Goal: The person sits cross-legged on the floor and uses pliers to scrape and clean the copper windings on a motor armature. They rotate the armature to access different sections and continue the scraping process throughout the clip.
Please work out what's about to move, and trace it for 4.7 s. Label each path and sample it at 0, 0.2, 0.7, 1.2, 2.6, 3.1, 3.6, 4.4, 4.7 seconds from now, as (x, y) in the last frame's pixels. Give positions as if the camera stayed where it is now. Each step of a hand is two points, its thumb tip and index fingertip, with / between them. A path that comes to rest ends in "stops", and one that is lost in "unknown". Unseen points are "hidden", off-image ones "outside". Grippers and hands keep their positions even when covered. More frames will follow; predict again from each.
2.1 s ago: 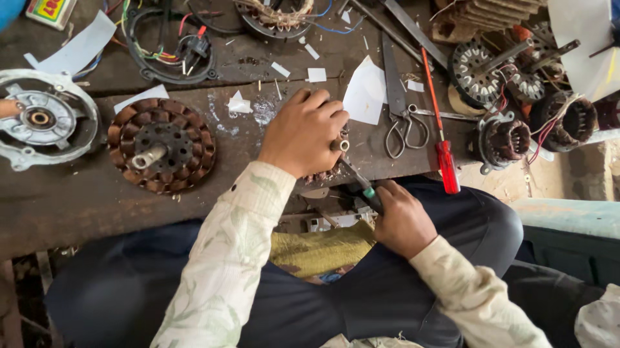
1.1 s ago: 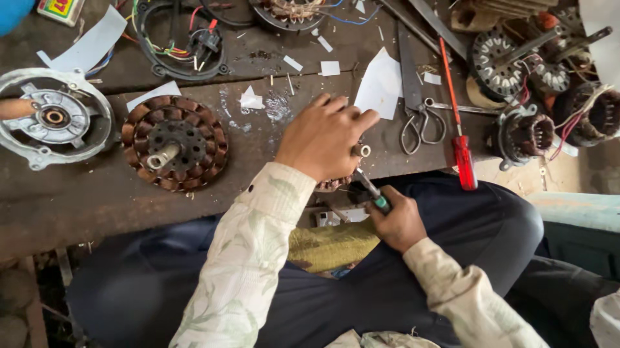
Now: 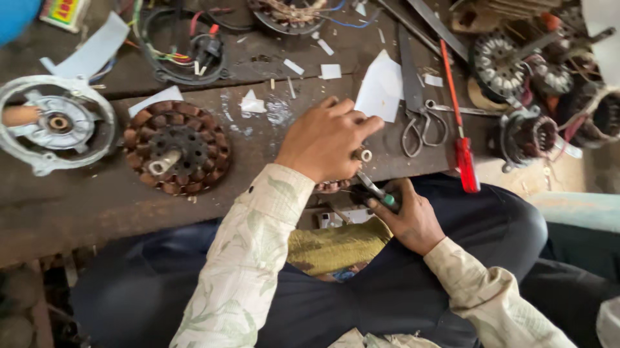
green-handled pliers: (382, 195) (372, 195) (382, 196) (374, 196) (381, 199) (381, 198) (380, 199) (372, 223) (375, 218)
copper-wound motor armature: (335, 164) (335, 163) (334, 160) (337, 158) (343, 164) (341, 157) (336, 156) (328, 150) (328, 154)
left hand: (352, 154)/(380, 122) (357, 150)/(381, 123) (354, 150)/(372, 122) (363, 145)/(384, 94) (354, 154)/(349, 126) (359, 149)/(355, 130) (357, 157)/(351, 134) (364, 146)/(326, 91) (357, 157)/(334, 108)
right hand: (376, 206)/(390, 194) (353, 199)/(359, 199) (389, 221)/(386, 200) (378, 219)/(368, 212) (364, 203)/(383, 203) (367, 193)/(376, 189) (390, 221)/(385, 204) (377, 247)/(372, 225) (378, 241)/(376, 220)

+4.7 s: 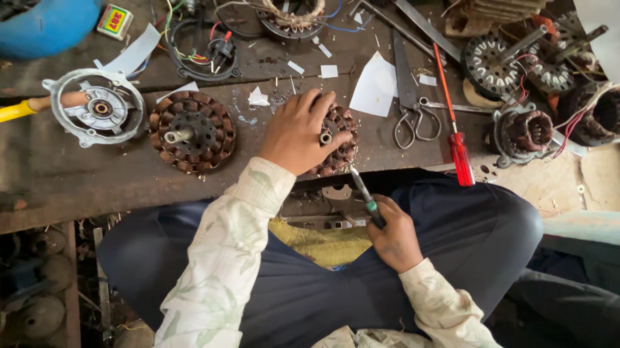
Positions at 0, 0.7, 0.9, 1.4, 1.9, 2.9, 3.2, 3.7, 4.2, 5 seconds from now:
green-handled pliers: (369, 201) (383, 195) (384, 195) (372, 197) (356, 182) (344, 179) (348, 184) (347, 193) (352, 188) (353, 188)
copper-wound motor armature: (327, 141) (343, 87) stops
dark copper-wound motor armature: (192, 131) (192, 131) (192, 131) (218, 129) (282, 144) (286, 141) (288, 141) (292, 152) (295, 149) (298, 150)
left hand: (348, 137)/(329, 94) (350, 95)/(321, 46) (221, 110)/(170, 89) (238, 113)/(210, 93) (309, 157)/(283, 97) (308, 145)/(294, 89) (285, 125)/(279, 80) (303, 116)/(299, 110) (306, 114)/(300, 112) (309, 111)/(304, 110)
right hand: (372, 222)/(370, 203) (378, 213)/(381, 199) (378, 211)/(383, 198) (373, 221)/(372, 199) (361, 213)/(363, 180) (362, 203)/(356, 183) (362, 206)/(356, 185) (362, 209)/(355, 191) (343, 193)/(348, 181) (369, 202)/(361, 186)

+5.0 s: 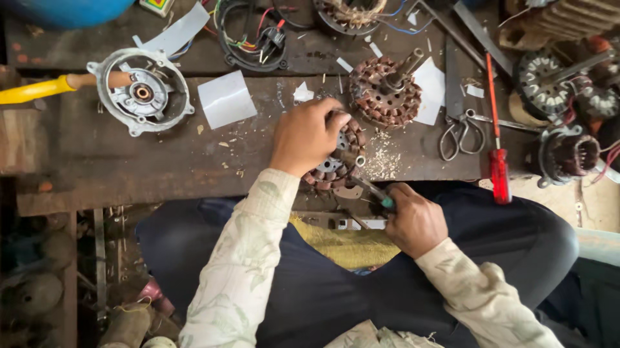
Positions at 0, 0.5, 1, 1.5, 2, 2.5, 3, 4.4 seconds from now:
green-handled pliers: (381, 196) (385, 193) (394, 199) (387, 196) (390, 197) (378, 191) (395, 207) (383, 192)
left hand: (350, 111)/(343, 108) (351, 114)/(342, 107) (356, 116)/(348, 110) (356, 112)/(348, 108) (349, 111)/(344, 105) (347, 107)/(341, 103) (335, 106)/(329, 100) (356, 114)/(333, 108)
right hand: (396, 214)/(390, 196) (371, 202)/(389, 195) (393, 211)/(406, 193) (395, 211)/(390, 195) (398, 219)/(392, 204) (395, 217)/(391, 203) (400, 232)/(397, 207) (370, 195)/(386, 187)

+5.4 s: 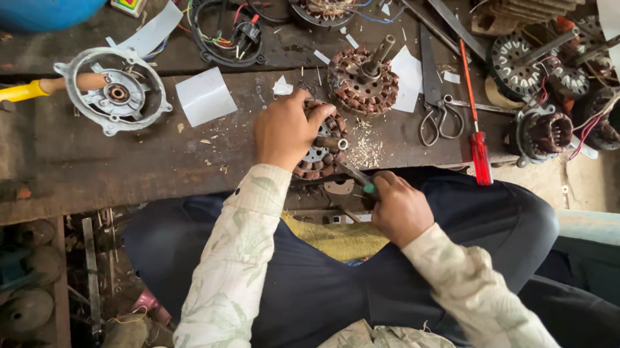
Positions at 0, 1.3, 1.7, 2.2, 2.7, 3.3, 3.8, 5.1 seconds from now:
left hand: (335, 108)/(313, 107) (333, 106)/(311, 104) (322, 99)/(300, 101) (315, 108)/(298, 105) (326, 112)/(313, 108) (328, 120)/(313, 114) (330, 121)/(316, 114) (333, 118)/(316, 108)
right hand: (381, 200)/(376, 185) (365, 201)/(365, 196) (373, 216)/(372, 191) (375, 211)/(374, 179) (376, 208)/(374, 187) (361, 201)/(375, 193) (355, 195)/(360, 186) (356, 193)/(370, 186)

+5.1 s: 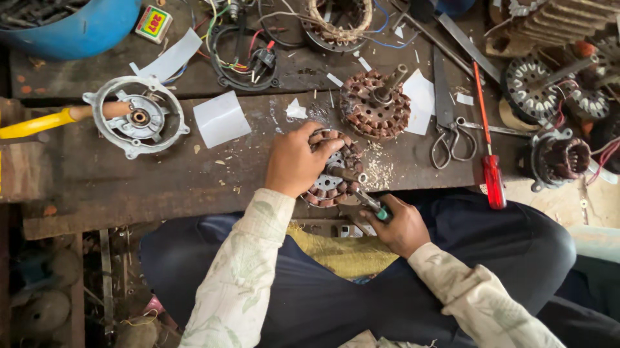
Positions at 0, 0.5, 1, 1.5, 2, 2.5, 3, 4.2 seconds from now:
green-handled pliers: (376, 208) (373, 208) (381, 217) (377, 208) (371, 208) (388, 219) (380, 214) (381, 215)
left hand: (344, 143)/(327, 132) (346, 149)/(335, 137) (342, 147)/(327, 133) (336, 142)/(326, 134) (332, 142)/(323, 133) (325, 140)/(306, 144) (323, 149)/(302, 136) (339, 144)/(312, 130)
right hand: (365, 213)/(379, 207) (365, 207)/(373, 201) (396, 243)/(389, 222) (376, 219)/(390, 199) (364, 217)/(369, 212) (393, 244)/(389, 219) (398, 243)/(389, 214) (386, 231)/(397, 206)

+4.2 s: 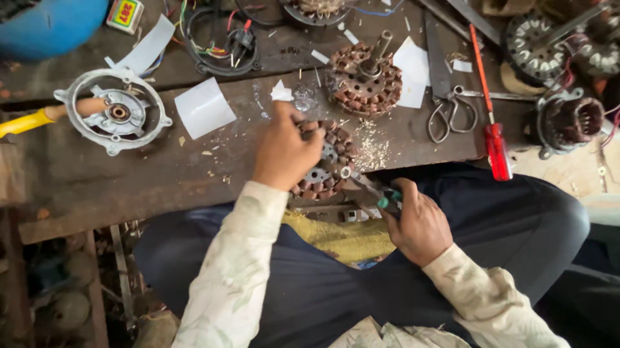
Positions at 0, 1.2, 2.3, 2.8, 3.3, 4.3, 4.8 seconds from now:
dark copper-wound motor armature: (318, 160) (320, 156) (319, 158) (321, 157) (323, 156) (317, 148) (319, 158)
left hand: (329, 124)/(300, 112) (342, 130)/(314, 122) (347, 134)/(315, 123) (343, 130)/(314, 125) (325, 126)/(293, 121) (342, 134)/(319, 116) (344, 142)/(323, 118)
right hand: (386, 211)/(397, 185) (392, 204)/(388, 189) (394, 217)/(385, 198) (380, 213)/(369, 202) (399, 216)/(390, 188) (385, 220)/(381, 199) (375, 208)/(385, 199)

